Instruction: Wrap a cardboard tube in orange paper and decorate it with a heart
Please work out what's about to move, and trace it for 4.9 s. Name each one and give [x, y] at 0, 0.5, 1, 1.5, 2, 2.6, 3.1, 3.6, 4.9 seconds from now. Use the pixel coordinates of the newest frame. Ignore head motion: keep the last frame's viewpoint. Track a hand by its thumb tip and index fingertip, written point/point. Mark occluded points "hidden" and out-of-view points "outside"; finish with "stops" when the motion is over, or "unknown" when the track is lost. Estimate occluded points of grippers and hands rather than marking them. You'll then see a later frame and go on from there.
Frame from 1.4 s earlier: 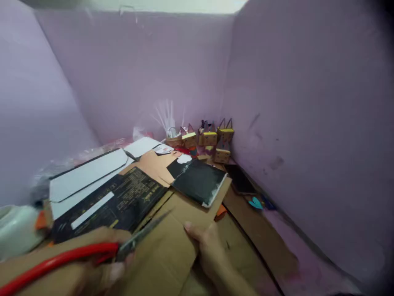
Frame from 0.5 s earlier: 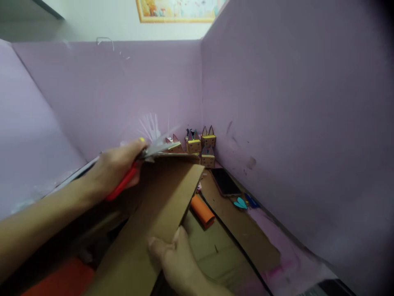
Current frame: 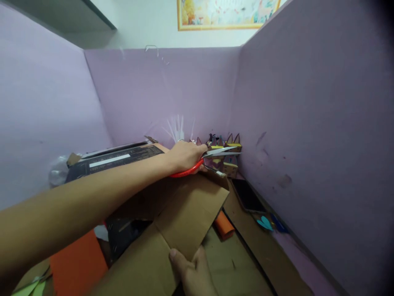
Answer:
scissors with red and yellow handles: [202, 160] [198, 160] [162, 172] [86, 282] [99, 272] [116, 257] [128, 246] [134, 250] [152, 233]
flattened black and brown cardboard box: [157, 201] [151, 194] [164, 209] [144, 205] [142, 213] [144, 210] [147, 204] [145, 211] [149, 191]
left hand: [205, 167]/[204, 154] [195, 177]/[195, 163] [175, 176]/[175, 163] [99, 294]/outside [109, 289]/outside unknown
right hand: [173, 247]/[180, 240] [168, 286]/[164, 257] [178, 278]/[169, 249] [167, 251]/[173, 243] [180, 237]/[186, 227] [189, 234]/[192, 225] [199, 235]/[199, 220] [199, 232]/[195, 217] [202, 205]/[204, 193]

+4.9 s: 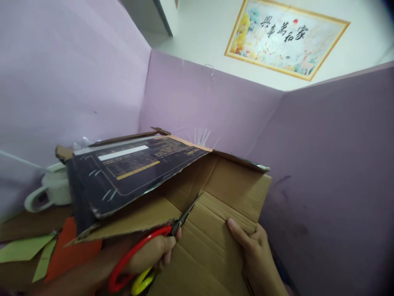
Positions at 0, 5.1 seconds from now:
scissors with red and yellow handles: [171, 230] [184, 219]
flattened black and brown cardboard box: [175, 189] [186, 176]
left hand: [181, 239]/[179, 242] [201, 224]/[194, 224]
right hand: [229, 222]/[227, 211] [254, 173]/[259, 184]

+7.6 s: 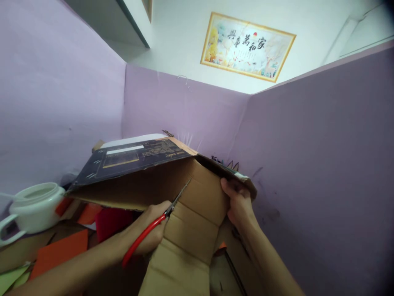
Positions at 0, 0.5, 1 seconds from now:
scissors with red and yellow handles: [165, 215] [165, 211] [157, 218]
flattened black and brown cardboard box: [169, 177] [168, 175] [162, 179]
left hand: [179, 216]/[176, 222] [177, 214]/[176, 222] [166, 223]/[160, 231]

